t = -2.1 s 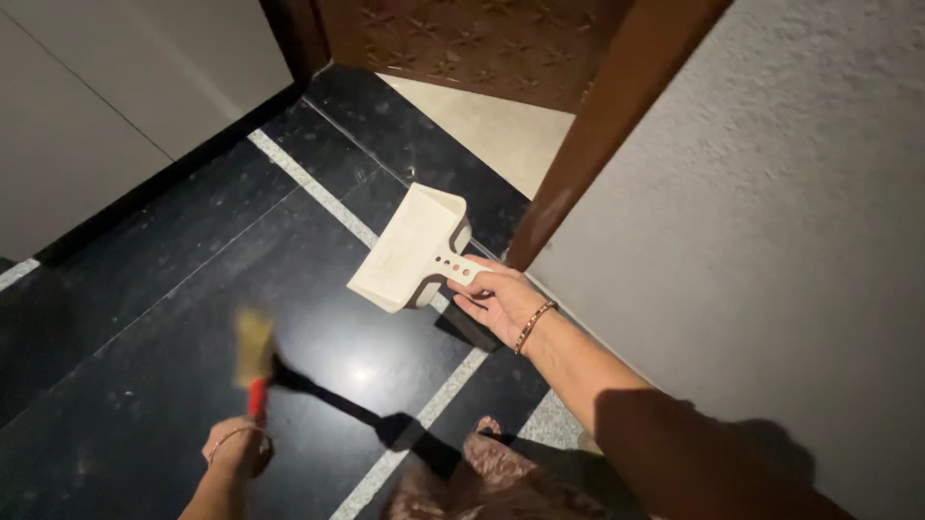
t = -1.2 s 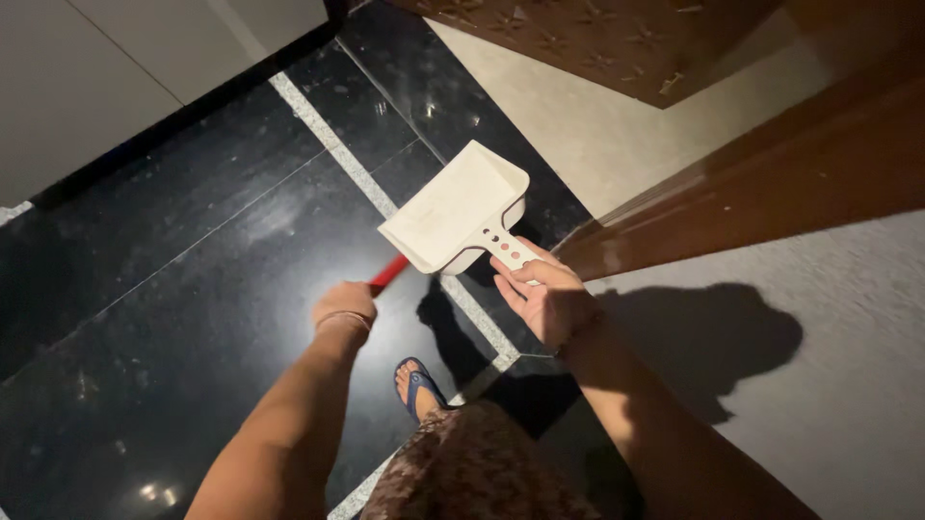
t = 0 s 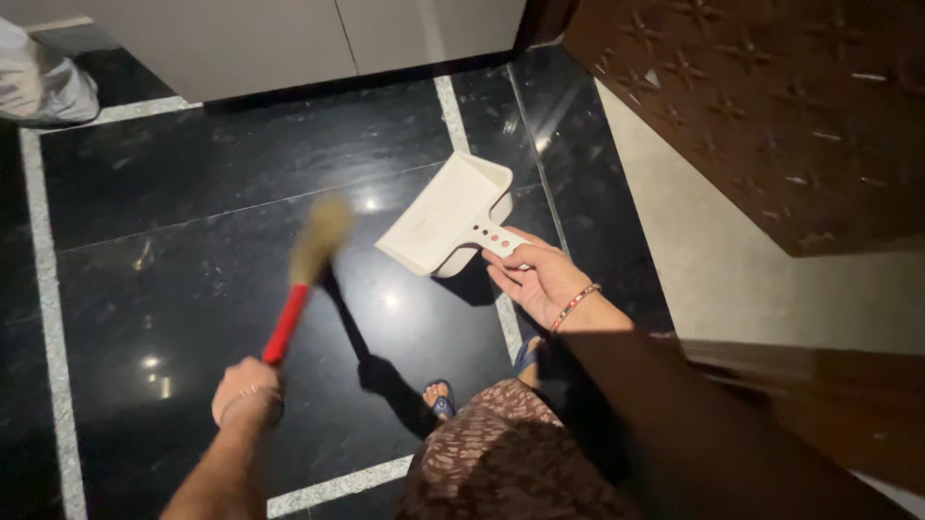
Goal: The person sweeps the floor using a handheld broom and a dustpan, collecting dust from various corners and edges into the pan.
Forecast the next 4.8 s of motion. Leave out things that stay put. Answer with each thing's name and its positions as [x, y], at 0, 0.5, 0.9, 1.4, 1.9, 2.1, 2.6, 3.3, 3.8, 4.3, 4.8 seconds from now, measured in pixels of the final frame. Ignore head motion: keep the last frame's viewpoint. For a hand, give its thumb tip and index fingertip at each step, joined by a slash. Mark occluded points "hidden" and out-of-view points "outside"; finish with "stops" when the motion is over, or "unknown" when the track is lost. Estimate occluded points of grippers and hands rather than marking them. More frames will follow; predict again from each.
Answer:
white plastic dustpan: [448, 217] [513, 162] [557, 163] [535, 123] [583, 66] [545, 77] [461, 100] [428, 113] [405, 144] [327, 78] [352, 149]
red-handled grass broom: [298, 295] [576, 294] [469, 235] [583, 279] [568, 181] [449, 115] [218, 156] [388, 232] [443, 119] [177, 175] [272, 221]
left hand: [281, 363]/[271, 371] [529, 327]/[525, 327] [467, 294]/[458, 309] [561, 289]/[557, 286] [560, 197]/[554, 204] [447, 184]/[448, 193] [251, 219]/[259, 229] [385, 274]/[372, 283] [375, 253]/[374, 270] [197, 209]/[205, 228] [234, 287]/[221, 310]
right hand: [509, 257]/[500, 228] [581, 208]/[566, 182] [618, 204]/[599, 184] [603, 172]/[587, 152] [643, 131]/[624, 116] [605, 129]/[592, 115] [534, 132]/[509, 126] [502, 154]/[482, 133] [464, 179]/[451, 160] [380, 116]/[368, 95] [416, 204]/[404, 168]

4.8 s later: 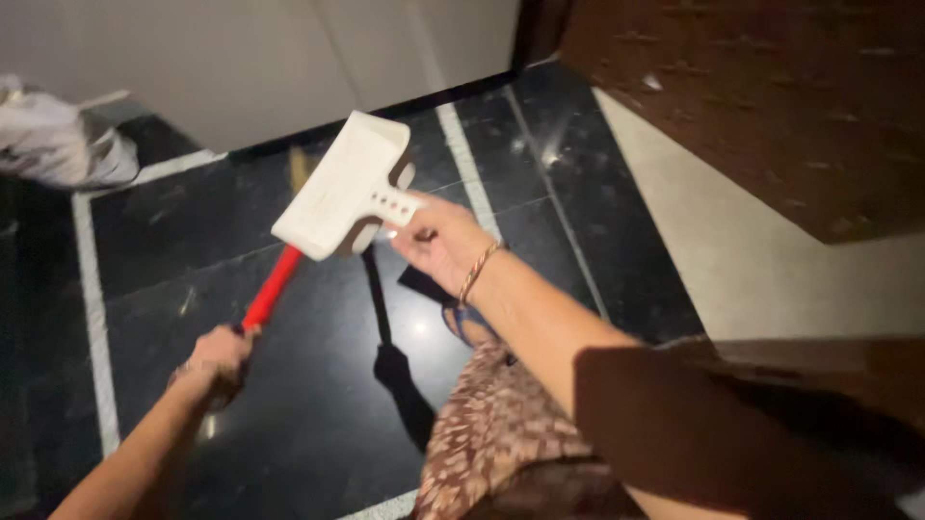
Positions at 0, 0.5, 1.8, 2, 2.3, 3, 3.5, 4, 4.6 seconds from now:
white plastic dustpan: [345, 186] [389, 253] [392, 211] [369, 221] [320, 249] [192, 289] [212, 374] [331, 464] [231, 466]
red-handled grass broom: [288, 261] [494, 437] [362, 186] [300, 211] [205, 266] [123, 310] [346, 412] outside [250, 363]
left hand: [255, 326]/[245, 350] [456, 424]/[453, 423] [338, 250]/[328, 259] [291, 269]/[281, 287] [198, 348]/[195, 343] [119, 403]/[152, 415] [310, 456]/[298, 447] outside [238, 465]/[222, 468]
right hand: [409, 232]/[396, 199] [445, 300]/[437, 266] [435, 263]/[443, 244] [409, 273]/[414, 251] [372, 291]/[375, 273] [272, 322]/[271, 294] [295, 419]/[292, 371] outside/[390, 471] outside/[302, 473]

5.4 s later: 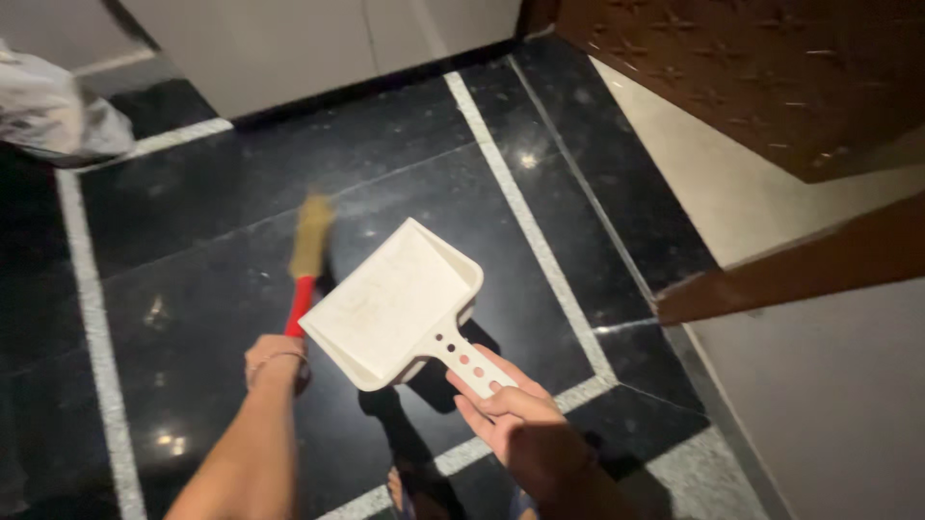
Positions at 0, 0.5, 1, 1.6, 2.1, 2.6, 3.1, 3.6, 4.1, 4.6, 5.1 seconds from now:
white plastic dustpan: [396, 306] [352, 279] [274, 239] [291, 160] [349, 48] [350, 41] [315, 12] outside outside outside outside
red-handled grass broom: [303, 286] [368, 391] [136, 297] [419, 302] [318, 213] [460, 196] [265, 196] [444, 192] [476, 136] [390, 161] [437, 33]
left hand: [297, 338]/[284, 350] [263, 438]/[259, 437] [144, 372]/[141, 374] [385, 317]/[383, 322] [326, 271]/[316, 282] [433, 205]/[433, 214] [271, 247]/[254, 271] [373, 234]/[365, 232] [428, 169]/[420, 182] [398, 188]/[385, 204] [407, 141]/[405, 165]
right hand: [492, 397]/[470, 358] [427, 343]/[417, 302] [376, 298]/[364, 251] [367, 189]/[353, 160] [426, 83]/[406, 66] [417, 60]/[406, 58] [384, 28]/[375, 33] outside outside outside outside

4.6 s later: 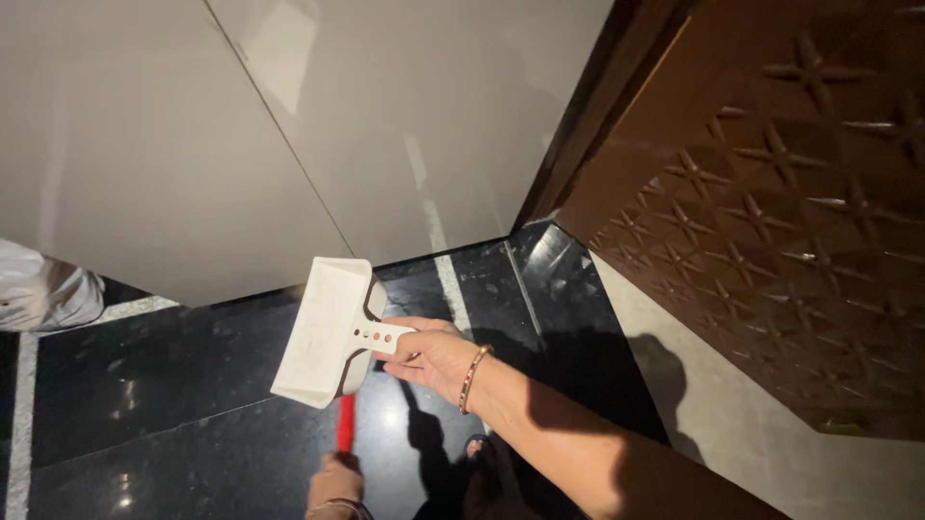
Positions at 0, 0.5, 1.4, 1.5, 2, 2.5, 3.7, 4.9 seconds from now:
white plastic dustpan: [328, 332] [359, 331] [352, 321] [357, 326] [322, 345] [248, 365] outside outside
red-handled grass broom: [347, 409] [418, 272] [440, 310] [442, 307] [367, 294] [277, 306] outside outside
left hand: [347, 453]/[333, 461] [365, 401]/[361, 420] [430, 444]/[409, 421] [420, 433]/[400, 415] [349, 405]/[330, 405] [314, 412]/[299, 418] outside outside
right hand: [397, 353]/[381, 325] [434, 354]/[416, 326] [412, 378]/[402, 358] [405, 384]/[401, 363] [357, 375]/[348, 363] [287, 384]/[278, 369] [93, 463]/[64, 453] outside

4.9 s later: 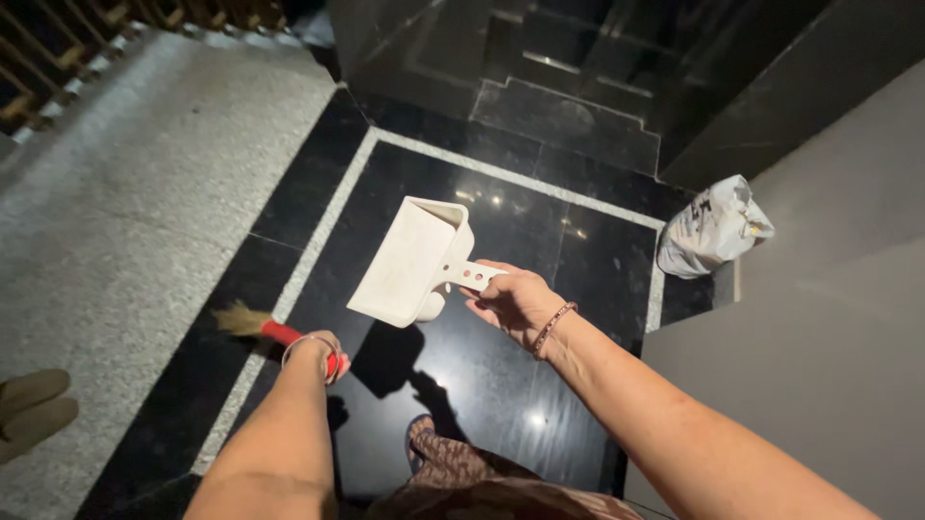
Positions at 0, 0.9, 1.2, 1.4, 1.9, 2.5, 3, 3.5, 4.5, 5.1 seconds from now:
white plastic dustpan: [413, 263] [478, 293] [484, 305] [503, 305] [516, 286] [538, 298] [514, 297] [523, 301] [431, 306] [434, 286]
red-handled grass broom: [277, 332] [312, 364] [354, 448] [460, 390] [414, 321] [518, 384] [400, 361] [544, 406] outside [479, 295]
left hand: [338, 348]/[339, 350] [352, 443]/[356, 452] [397, 470]/[399, 472] [480, 442]/[481, 451] [427, 416]/[431, 421] [522, 447]/[520, 449] [452, 461]/[459, 465] [573, 435]/[569, 442] [304, 516]/outside [443, 384]/[433, 385]
right hand: [486, 297]/[472, 268] [523, 321]/[509, 296] [535, 341]/[519, 315] [556, 345]/[539, 319] [565, 325]/[548, 299] [584, 335]/[566, 310] [560, 331]/[541, 306] [570, 337]/[550, 309] [484, 333]/[463, 310] [492, 324]/[475, 298]

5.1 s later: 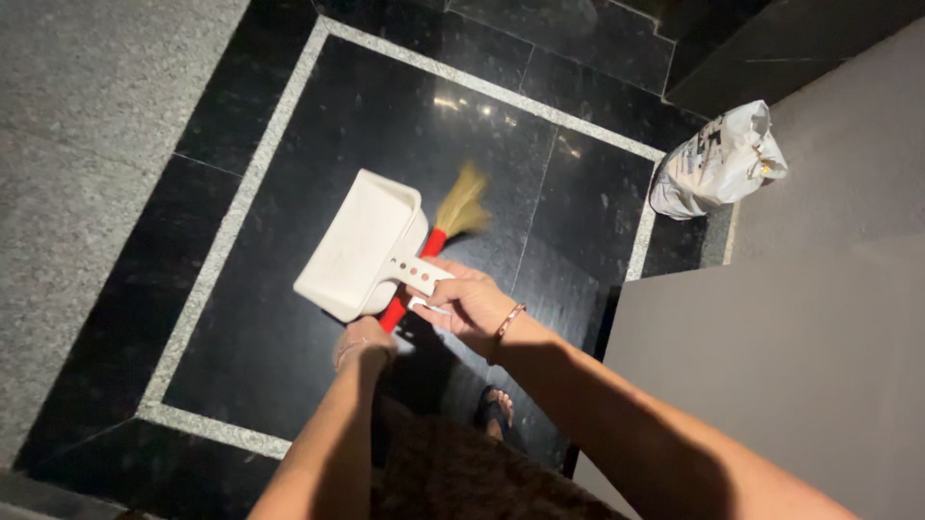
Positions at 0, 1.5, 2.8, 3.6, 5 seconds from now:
white plastic dustpan: [361, 247] [151, 249] [196, 85] outside [305, 22]
red-handled grass broom: [434, 243] [44, 340] [132, 157] [297, 122] [260, 71]
left hand: [389, 344]/[379, 343] [81, 445]/[79, 473] [118, 258]/[109, 272] [235, 152]/[228, 151] [212, 76]/[212, 71]
right hand: [432, 297]/[416, 260] [224, 282]/[211, 241] [232, 116]/[242, 94] [261, 46]/[275, 25] [298, 73]/[327, 60]

